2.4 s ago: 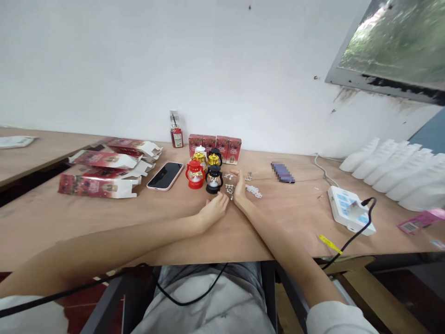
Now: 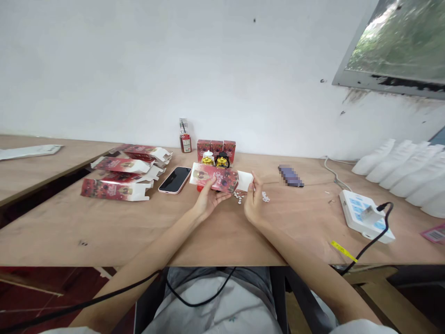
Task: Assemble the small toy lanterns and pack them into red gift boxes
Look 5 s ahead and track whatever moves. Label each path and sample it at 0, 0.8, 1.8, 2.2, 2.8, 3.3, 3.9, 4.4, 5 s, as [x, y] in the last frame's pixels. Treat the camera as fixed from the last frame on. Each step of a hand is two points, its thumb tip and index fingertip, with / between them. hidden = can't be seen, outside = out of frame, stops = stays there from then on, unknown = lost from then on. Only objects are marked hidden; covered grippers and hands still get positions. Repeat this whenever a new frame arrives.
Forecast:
red gift box: [216, 179] [221, 180] [198, 171] [209, 176] [225, 183] [223, 188] [220, 187] [213, 188] [210, 193]
left hand: [216, 177]/[223, 178] [225, 184]/[226, 182] [196, 167]/[209, 167] unknown
right hand: [252, 184]/[248, 173] [239, 184]/[236, 186] [296, 165]/[295, 168] [287, 169]/[286, 169] [251, 198]/[252, 179] [231, 196]/[238, 179] [236, 191]/[239, 186] [234, 191]/[234, 194] [252, 176]/[251, 186]

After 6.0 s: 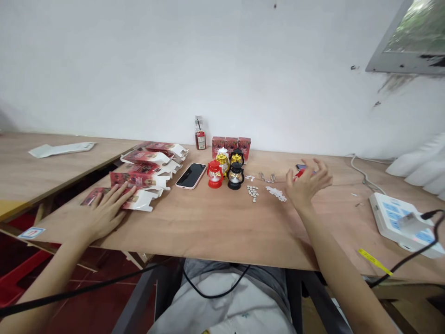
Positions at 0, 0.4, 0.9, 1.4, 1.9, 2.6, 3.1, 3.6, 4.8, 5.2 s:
red gift box: [137, 198] [127, 194] [122, 197] stops
red toy lantern: [299, 174] [298, 181] [296, 167] [254, 186] [244, 188] [244, 187] [244, 185] [240, 188] hidden hidden
right hand: [290, 171]/[301, 161] [295, 175]/[313, 164] [294, 165]/[307, 158] [261, 181]/[265, 171] [245, 194]/[247, 191] [261, 181]/[259, 183] [261, 181]/[262, 186] [252, 190]/[254, 193] [260, 185]/[258, 191] [280, 172]/[278, 177]

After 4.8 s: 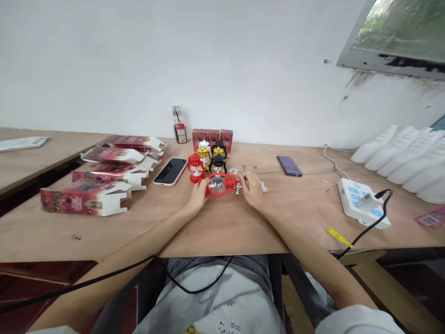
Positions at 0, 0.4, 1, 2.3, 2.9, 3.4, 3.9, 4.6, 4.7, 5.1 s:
red toy lantern: hidden hidden [223, 191] [209, 181] [213, 186] stops
right hand: [241, 178]/[240, 184] [260, 165]/[259, 169] [261, 165]/[260, 167] [224, 180]/[220, 179] [222, 187]/[220, 189] [221, 190]/[219, 191] unknown

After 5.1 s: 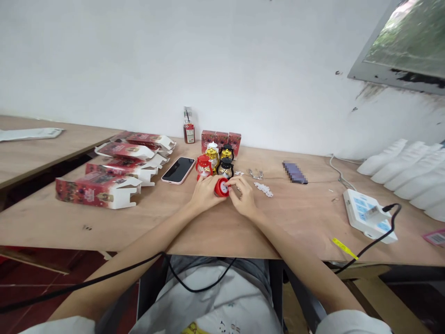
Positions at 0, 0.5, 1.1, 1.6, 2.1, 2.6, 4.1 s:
right hand: [231, 188]/[225, 187] [232, 189]/[225, 191] [229, 190]/[228, 192] [257, 173]/[257, 175] [249, 174]/[248, 174] [228, 191]/[227, 193] [227, 190]/[226, 192]

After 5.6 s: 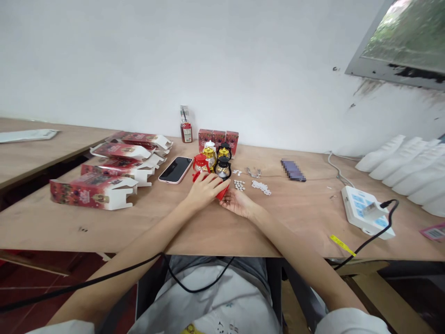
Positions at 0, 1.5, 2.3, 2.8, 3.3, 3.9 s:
red toy lantern: [218, 189] [218, 184] [217, 183] [202, 172] [205, 173] [201, 171]
left hand: [221, 187]/[229, 183] [224, 190]/[224, 177] [220, 188]/[216, 177] [214, 185]/[220, 186] stops
right hand: [225, 190]/[222, 191] [253, 175]/[250, 174] [250, 175]/[245, 173] [229, 186]/[223, 185] [224, 195]/[220, 197] [220, 197]/[216, 192]

